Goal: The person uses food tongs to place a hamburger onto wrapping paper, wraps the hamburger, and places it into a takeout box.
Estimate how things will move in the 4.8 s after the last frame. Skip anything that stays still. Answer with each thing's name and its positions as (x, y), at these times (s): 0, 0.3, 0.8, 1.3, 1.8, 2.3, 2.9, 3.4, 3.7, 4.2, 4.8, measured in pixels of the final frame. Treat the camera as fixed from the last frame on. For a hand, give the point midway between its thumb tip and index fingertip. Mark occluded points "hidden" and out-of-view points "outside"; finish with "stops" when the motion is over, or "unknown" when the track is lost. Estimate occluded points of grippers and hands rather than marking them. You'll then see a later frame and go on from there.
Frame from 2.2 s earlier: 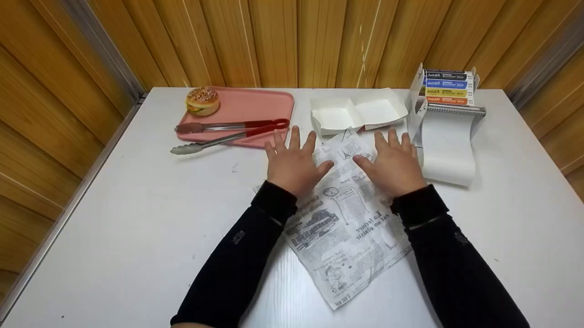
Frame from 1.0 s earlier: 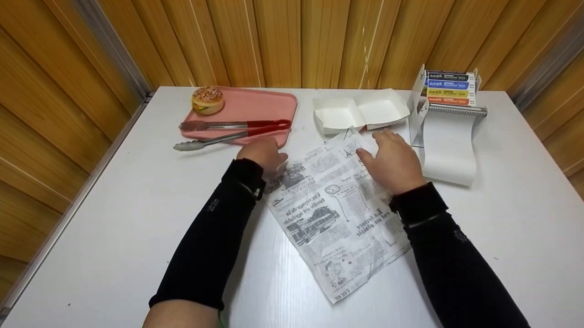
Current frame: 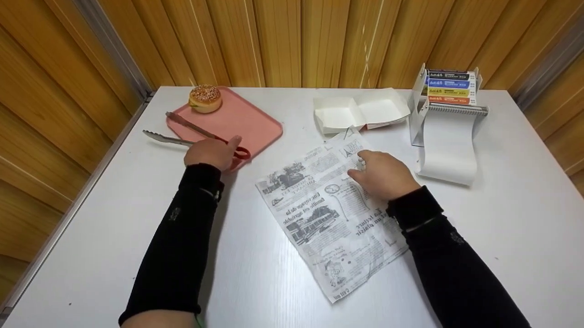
pink plastic tray: (226, 126) (226, 126) (227, 128) (239, 131) stops
red-handled metal tongs: (201, 138) (200, 138) (202, 142) (208, 138) (207, 136) (209, 133) (207, 129) (288, 108) (334, 117) (330, 101) (304, 121)
sesame-bun hamburger: (205, 98) (205, 99) (209, 99) (242, 96) (253, 100) (256, 99) stops
left hand: (236, 154) (251, 149) (267, 165) (259, 173) (241, 178) (223, 150) (211, 149) (281, 145) (321, 155) (282, 172) (263, 182)
right hand: (359, 165) (359, 166) (362, 164) (362, 164) (362, 164) (362, 163) (361, 162) (331, 146) (318, 147) (333, 138) (322, 140)

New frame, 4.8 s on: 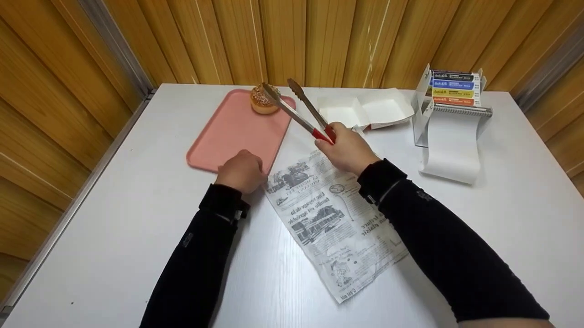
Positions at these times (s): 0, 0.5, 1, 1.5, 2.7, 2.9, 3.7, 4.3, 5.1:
red-handled metal tongs: (309, 120) (308, 128) (301, 131) (307, 126) (418, 174) (421, 178) (420, 190) (420, 188) (416, 171)
sesame-bun hamburger: (265, 99) (268, 100) (267, 100) (273, 100) (353, 146) (356, 158) (353, 177) stops
newsprint-pattern wrapping paper: (349, 211) (349, 211) (349, 211) (349, 211) (349, 211) (347, 202) (347, 196) stops
left hand: (267, 182) (257, 184) (256, 183) (255, 181) (323, 203) (320, 205) (319, 201) (316, 207) (317, 200)
right hand: (327, 140) (320, 136) (313, 138) (325, 141) (452, 185) (459, 189) (456, 199) (455, 199) (449, 186)

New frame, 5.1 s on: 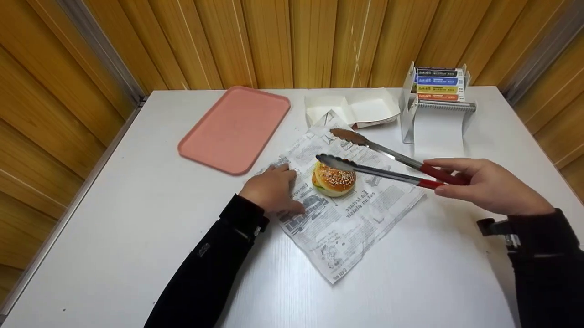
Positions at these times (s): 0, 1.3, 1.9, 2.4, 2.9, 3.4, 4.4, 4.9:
red-handled metal tongs: (400, 168) (297, 145) (243, 124) (240, 130) stops
left hand: (306, 200) (311, 168) (244, 144) (239, 147) (242, 147) (268, 143) (316, 205) (317, 205)
right hand: (433, 181) (336, 173) (376, 171) (375, 187) (378, 195) (379, 194) (367, 138) (357, 128)

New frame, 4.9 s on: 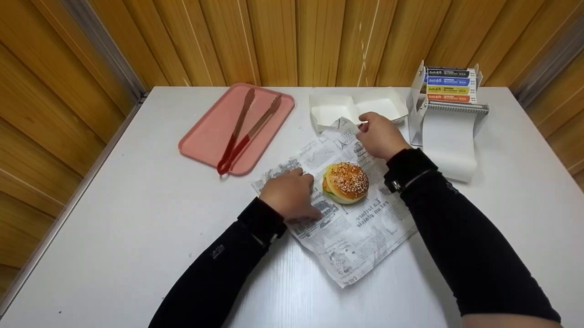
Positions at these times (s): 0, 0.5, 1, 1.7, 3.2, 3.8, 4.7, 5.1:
sesame-bun hamburger: (345, 182) (345, 182) (345, 182) (345, 182) (345, 189) (349, 189) (354, 189) (354, 190)
left hand: (321, 208) (321, 207) (322, 200) (323, 193) (348, 188) stops
right hand: (364, 129) (360, 136) (363, 145) (363, 176) (353, 185) (356, 193) (361, 253) (362, 235)

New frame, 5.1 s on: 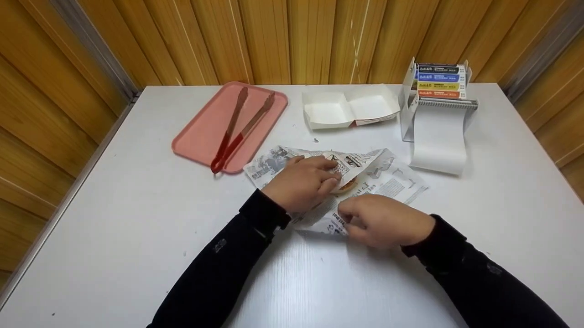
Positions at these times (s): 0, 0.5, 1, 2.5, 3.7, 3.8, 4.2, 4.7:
newsprint-pattern wrapping paper: (336, 194) (338, 187) (339, 182) (335, 183) stops
left hand: (345, 183) (346, 182) (334, 190) (338, 173) (321, 170) (312, 162) (288, 172) (285, 166)
right hand: (355, 230) (360, 184) (364, 163) (340, 184) (339, 191) stops

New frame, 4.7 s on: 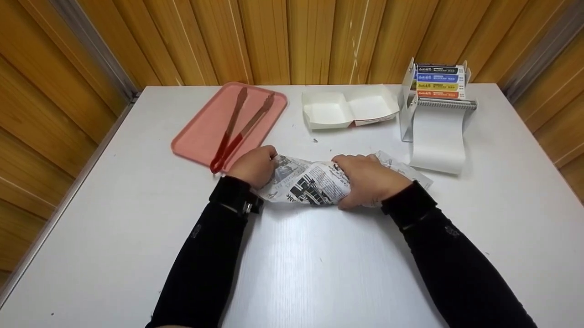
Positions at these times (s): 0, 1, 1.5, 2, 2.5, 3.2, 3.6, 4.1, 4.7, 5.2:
newsprint-pattern wrapping paper: (330, 183) (329, 183) (330, 182) (330, 181) (331, 177) (330, 174) (331, 174) (335, 174) (345, 172) (338, 176)
left hand: (284, 166) (284, 168) (281, 174) (291, 162) (292, 139) (313, 168) (325, 146) (337, 157) (345, 160) (339, 167)
right hand: (340, 190) (338, 191) (339, 190) (338, 189) (337, 180) (336, 175) (336, 175) (336, 174) (339, 177) (330, 182)

